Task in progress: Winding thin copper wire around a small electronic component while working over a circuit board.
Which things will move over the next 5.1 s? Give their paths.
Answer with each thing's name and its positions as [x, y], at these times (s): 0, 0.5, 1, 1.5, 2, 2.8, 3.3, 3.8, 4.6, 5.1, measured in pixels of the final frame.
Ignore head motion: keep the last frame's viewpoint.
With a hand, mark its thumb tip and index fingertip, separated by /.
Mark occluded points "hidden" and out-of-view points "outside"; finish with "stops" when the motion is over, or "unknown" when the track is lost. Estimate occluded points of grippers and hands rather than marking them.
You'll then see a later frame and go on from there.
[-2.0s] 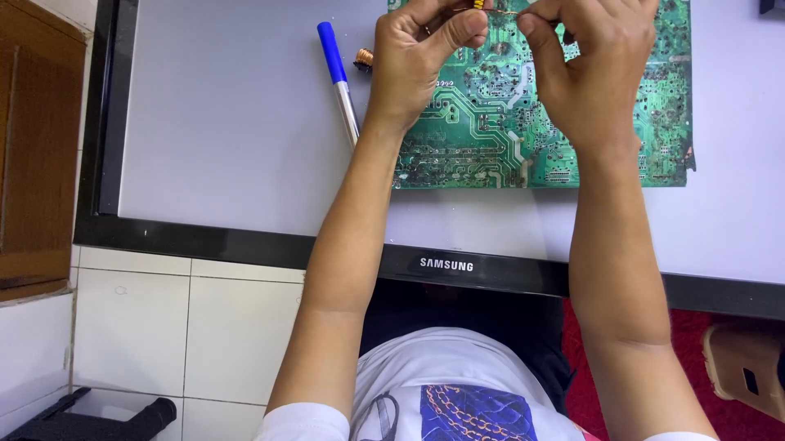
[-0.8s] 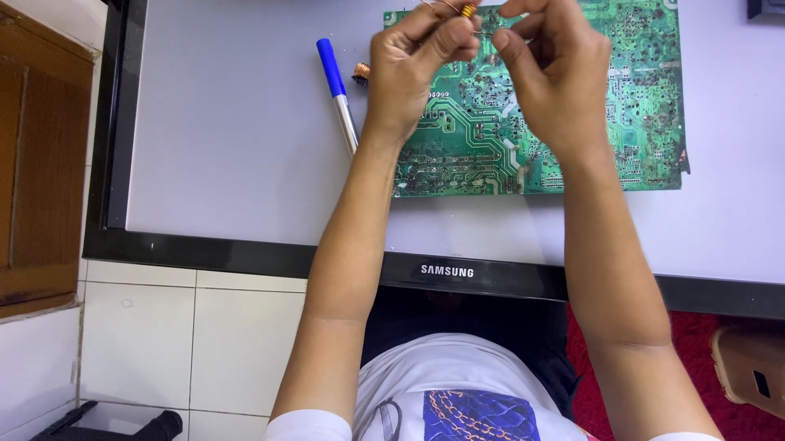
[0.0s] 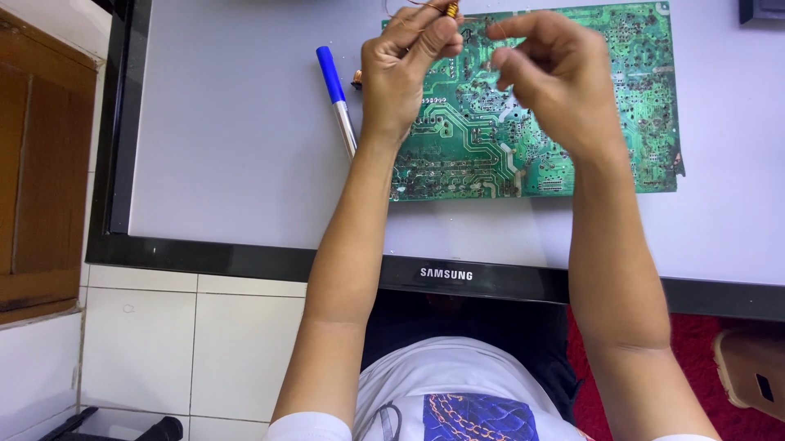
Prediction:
small yellow toroidal inductor: [453, 10] [478, 25] [466, 20] [440, 6] outside [482, 39] [492, 39] [491, 48] [492, 53] [498, 47]
thin copper wire: [417, 4] [445, 6] [452, 30] [466, 19] [478, 9] [565, 69] [631, 114] [648, 110] stops
left hand: [449, 29]/outside [474, 41]/[479, 7] [456, 34]/[462, 1] [441, 25]/outside [392, 10]/outside [468, 35]/[475, 26] [465, 35]/[462, 38] [474, 43]/[463, 61] [483, 47]/[480, 58] [466, 39]/[453, 41]
right hand: [493, 52]/[488, 36] [484, 41]/[485, 45] [447, 66]/[443, 67] outside/[611, 32] [552, 29]/[546, 37] [452, 51]/[489, 22] [467, 49]/[487, 20] [467, 50]/[483, 27] [462, 61]/[481, 33] [476, 58]/[501, 32]

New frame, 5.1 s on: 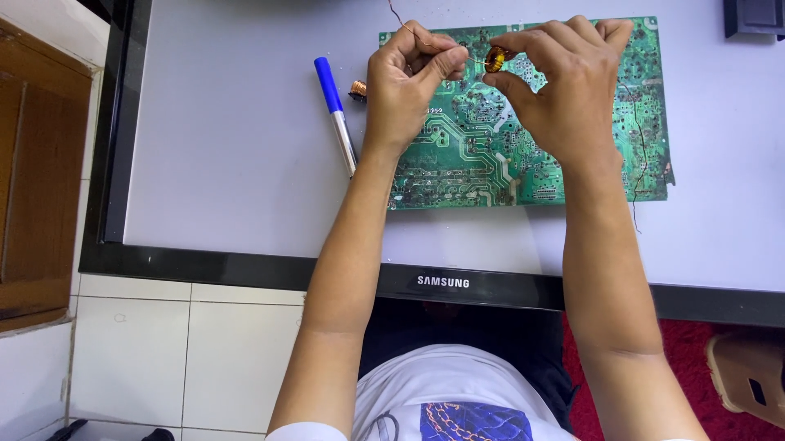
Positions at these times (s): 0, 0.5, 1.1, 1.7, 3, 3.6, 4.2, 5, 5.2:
small yellow toroidal inductor: [494, 60] [483, 65] [475, 61] [472, 56] [477, 45] [473, 43] [476, 43] [453, 26] [454, 25]
thin copper wire: [639, 126] [635, 126] [421, 21] [414, 29] [571, 4] [544, 19] [608, 28] outside outside
left hand: [464, 52]/[450, 54] [473, 54]/[457, 63] [470, 54]/[483, 36] [464, 50]/[476, 36] [479, 56]/[481, 40] [475, 56]/[475, 40] [474, 55]/[479, 42] [448, 41]/[456, 26] [448, 39]/[454, 25]
right hand: [472, 71]/[497, 46] [462, 64]/[485, 50] [471, 55]/[483, 18] [478, 60]/[484, 53] [514, 30]/[516, 40] [554, 6]/[559, 31] [552, 4]/[559, 29] [560, 6]/[548, 19] [522, 30]/[502, 41]

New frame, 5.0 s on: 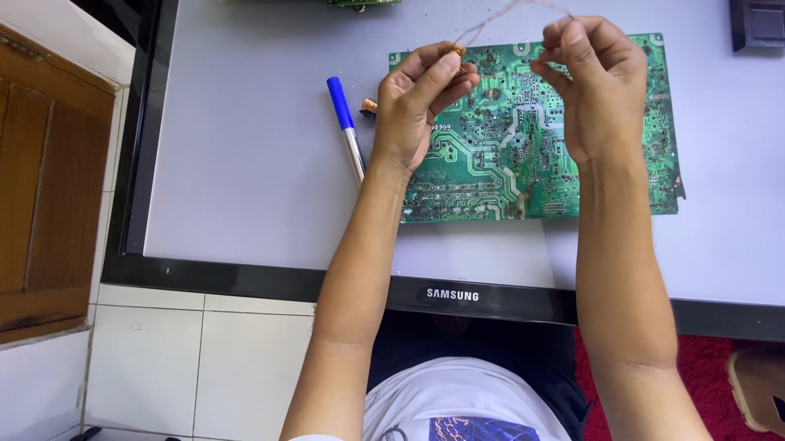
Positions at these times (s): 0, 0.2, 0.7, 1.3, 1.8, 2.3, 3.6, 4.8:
small yellow toroidal inductor: [457, 50] [458, 50] [475, 67] [473, 67] [471, 68] [484, 85] [493, 88] [489, 67]
thin copper wire: [540, 4] [491, 8] [571, 21] [512, 20] [460, 20] [596, 65] [554, 16] outside
left hand: [453, 65]/[460, 50] [453, 63]/[458, 49] [474, 80]/[478, 66] [473, 77]/[471, 58] [467, 72]/[458, 59] [480, 72]/[473, 76] [483, 73]/[478, 77] [490, 83]/[483, 44]
right hand: [560, 31]/[550, 43] [524, 54]/[505, 64] outside/[615, 28] [563, 25]/outside [468, 82]/[479, 36] [474, 94]/[476, 69] [474, 96]/[493, 80] [498, 60]/[508, 63]

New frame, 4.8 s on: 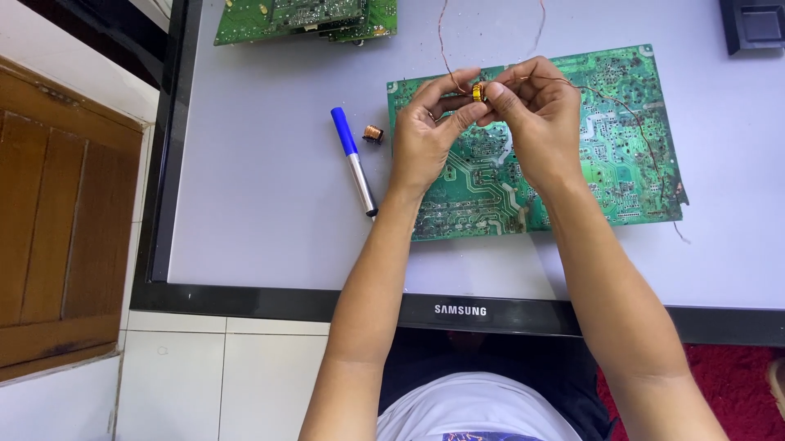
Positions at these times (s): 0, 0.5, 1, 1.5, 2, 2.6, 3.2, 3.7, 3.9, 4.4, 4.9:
small yellow toroidal inductor: [480, 93] [454, 86] [469, 94] [474, 97] [472, 98] [469, 96] [462, 92] [460, 93] [454, 88] [442, 84] [471, 91]
thin copper wire: [542, 25] [495, 62] [520, 34] [537, 32] [542, 24] [540, 26] [532, 25] [527, 25] [528, 24] [511, 24] [529, 17]
left hand: [482, 107]/[473, 71] [461, 98]/[454, 73] [477, 107]/[474, 83] [483, 109]/[480, 84] [479, 111]/[479, 86] [473, 107]/[475, 79] [464, 101]/[468, 78] [464, 102]/[467, 79] [456, 98]/[458, 75] [445, 95]/[444, 70] [478, 104]/[477, 73]
right hand: [487, 86]/[497, 88] [502, 79]/[515, 68] [496, 79]/[496, 89] [499, 89]/[498, 98] [490, 86]/[490, 95] [500, 88]/[494, 97] [498, 79]/[495, 95] [484, 95]/[480, 92] [512, 79]/[500, 87] [511, 81]/[498, 79] [489, 87]/[483, 89]

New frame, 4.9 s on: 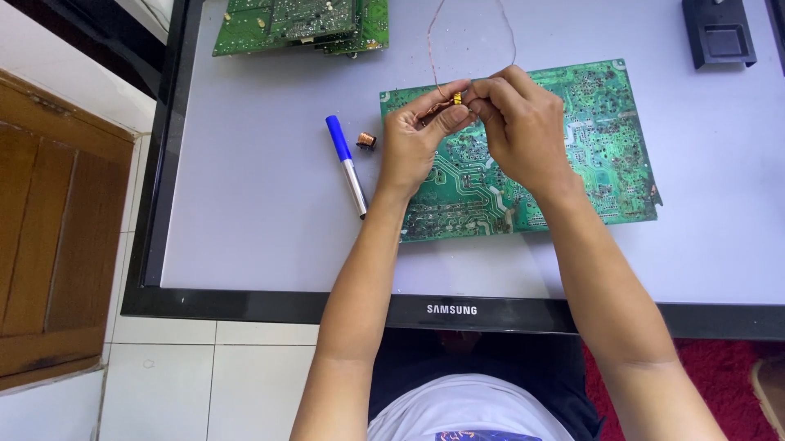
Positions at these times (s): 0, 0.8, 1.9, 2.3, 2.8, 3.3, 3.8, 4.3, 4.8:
small yellow toroidal inductor: [459, 98] [465, 76] [469, 86] [443, 77] [435, 77] [437, 78] [434, 78] [455, 111] [456, 89]
thin copper wire: [510, 31] [501, 16] [483, 4] [465, 45] [474, 65] [504, 26] [523, 43] [452, 40] [503, 61]
left hand: [466, 110]/[464, 82] [468, 85]/[477, 62] [472, 93]/[479, 69] [455, 83]/[448, 69] [445, 80]/[433, 71] [448, 85]/[441, 58] [442, 85]/[440, 58] [453, 118]/[466, 98] [459, 95]/[469, 76]
right hand: [475, 94]/[470, 96] [479, 81]/[478, 82] [488, 90]/[481, 95] [475, 87]/[482, 99] [443, 146]/[427, 120] [576, 43]/[569, 67] [608, 27]/[601, 55] [558, 64]/[568, 66] [539, 69]/[541, 49]

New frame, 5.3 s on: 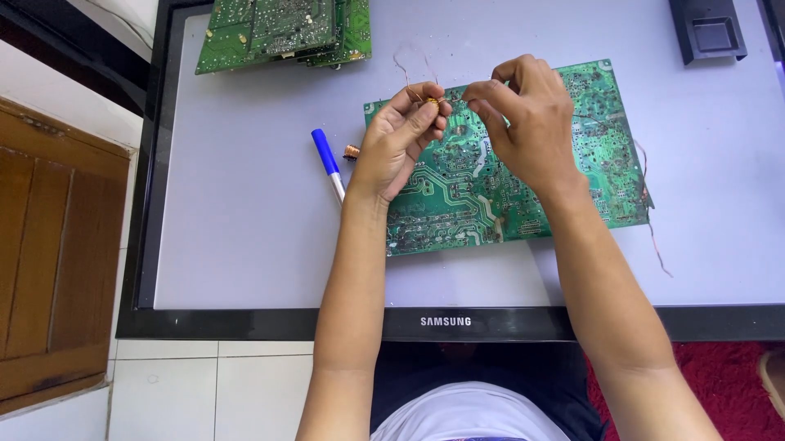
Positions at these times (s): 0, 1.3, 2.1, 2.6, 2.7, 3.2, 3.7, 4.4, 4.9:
small yellow toroidal inductor: [432, 104] [441, 126] [402, 104] [430, 113] [430, 114] [446, 128] [451, 124] [454, 116] [453, 117]
thin copper wire: [460, 96] [479, 22] [499, 57] [447, 89] [422, 133] [396, 98] [584, 136] [577, 139] [362, 106]
left hand: [434, 109]/[440, 93] [449, 131]/[455, 125] [396, 100]/[413, 90] [424, 101]/[450, 97] [424, 100]/[449, 96] [449, 120]/[464, 120] [457, 128]/[465, 99] [453, 122]/[457, 95] [452, 123]/[456, 96]
right hand: [476, 92]/[470, 94] [520, 75]/[519, 52] [589, 58]/[561, 51] [471, 96]/[455, 73] [461, 103]/[445, 80] [435, 116]/[461, 111] [445, 112]/[463, 103] [471, 101]/[470, 102] [464, 106]/[461, 107]

